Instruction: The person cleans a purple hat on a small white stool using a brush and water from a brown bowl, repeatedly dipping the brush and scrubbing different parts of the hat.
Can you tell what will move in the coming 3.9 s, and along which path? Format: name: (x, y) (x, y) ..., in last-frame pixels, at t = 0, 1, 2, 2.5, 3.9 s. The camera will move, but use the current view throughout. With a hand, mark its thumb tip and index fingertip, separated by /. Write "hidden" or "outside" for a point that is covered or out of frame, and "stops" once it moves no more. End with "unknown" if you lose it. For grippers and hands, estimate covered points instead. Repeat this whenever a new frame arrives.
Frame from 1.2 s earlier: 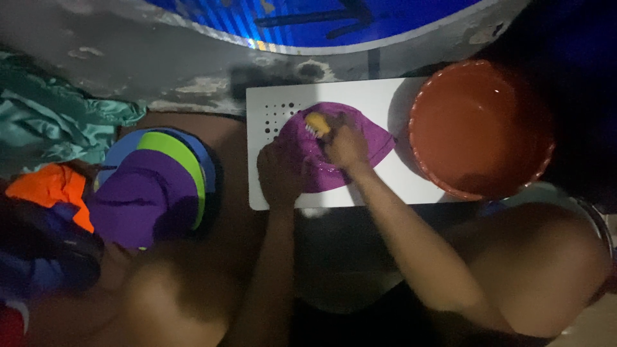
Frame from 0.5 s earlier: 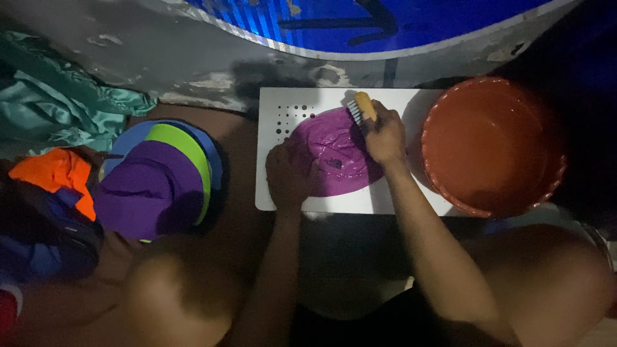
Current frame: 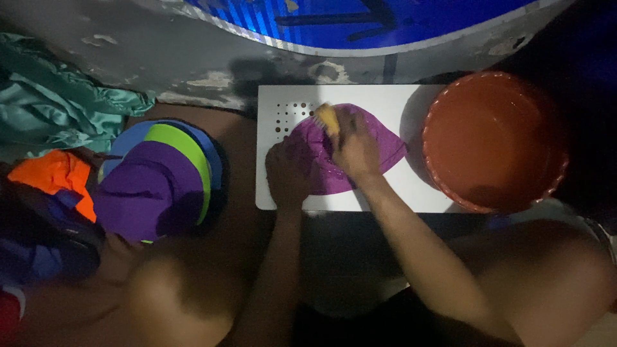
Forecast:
yellow scrub brush: (327, 120) (321, 128) (346, 150) (364, 149) (346, 142)
left hand: (323, 160)/(289, 139) (327, 162)/(294, 138) (324, 160)/(302, 140) (321, 158)/(302, 142) (281, 156)/(291, 138)
right hand: (333, 135)/(336, 113) (333, 144)/(326, 124) (349, 169)/(352, 143) (358, 174)/(364, 142) (341, 164)/(344, 140)

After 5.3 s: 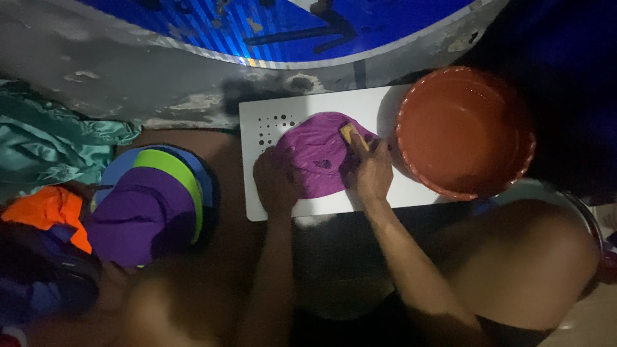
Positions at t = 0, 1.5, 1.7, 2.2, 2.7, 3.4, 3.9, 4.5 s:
yellow scrub brush: (352, 137) (374, 134) (356, 133) (321, 125) (372, 95) (460, 105) (446, 112) (441, 109)
left hand: (299, 165)/(278, 149) (292, 161)/(278, 151) (311, 153)/(295, 137) (326, 162)/(318, 137) (324, 161)/(310, 142) (325, 159)/(312, 131) (329, 143)/(318, 122) (340, 145)/(328, 123)
right hand: (351, 172)/(353, 136) (363, 158)/(382, 132) (351, 158)/(360, 134) (328, 153)/(332, 119) (388, 97)/(391, 100) (462, 118)/(460, 114) (451, 130)/(437, 100) (439, 133)/(447, 111)

